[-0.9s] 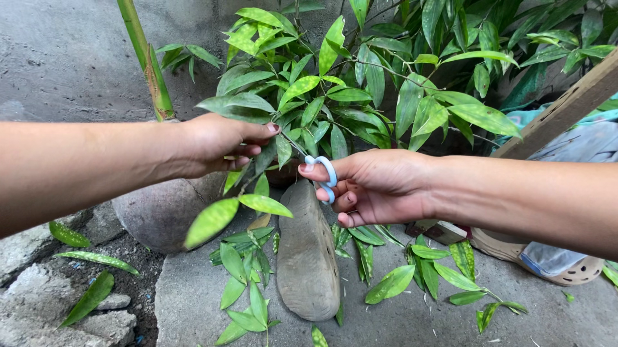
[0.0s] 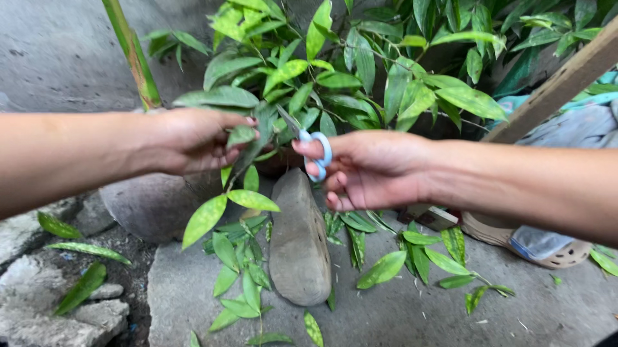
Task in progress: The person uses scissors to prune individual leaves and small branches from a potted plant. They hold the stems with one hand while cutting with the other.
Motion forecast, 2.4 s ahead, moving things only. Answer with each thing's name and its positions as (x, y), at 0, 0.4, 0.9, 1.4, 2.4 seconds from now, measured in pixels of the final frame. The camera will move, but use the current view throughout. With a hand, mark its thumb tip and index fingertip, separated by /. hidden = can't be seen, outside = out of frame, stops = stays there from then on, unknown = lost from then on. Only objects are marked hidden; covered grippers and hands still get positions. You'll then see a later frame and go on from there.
blue-handled scissors: (306, 142) (295, 142) (292, 130) (278, 138) (277, 127)
leafy plant branch: (246, 145) (240, 135) stops
left hand: (254, 126)/(257, 133) (242, 105)/(244, 113) (240, 108)/(240, 111) (236, 103)/(240, 106) (243, 109)/(245, 113)
right hand: (301, 148)/(310, 162) (291, 143)/(297, 155) (276, 108)/(287, 165) (267, 129)/(288, 161) (269, 125)/(298, 147)

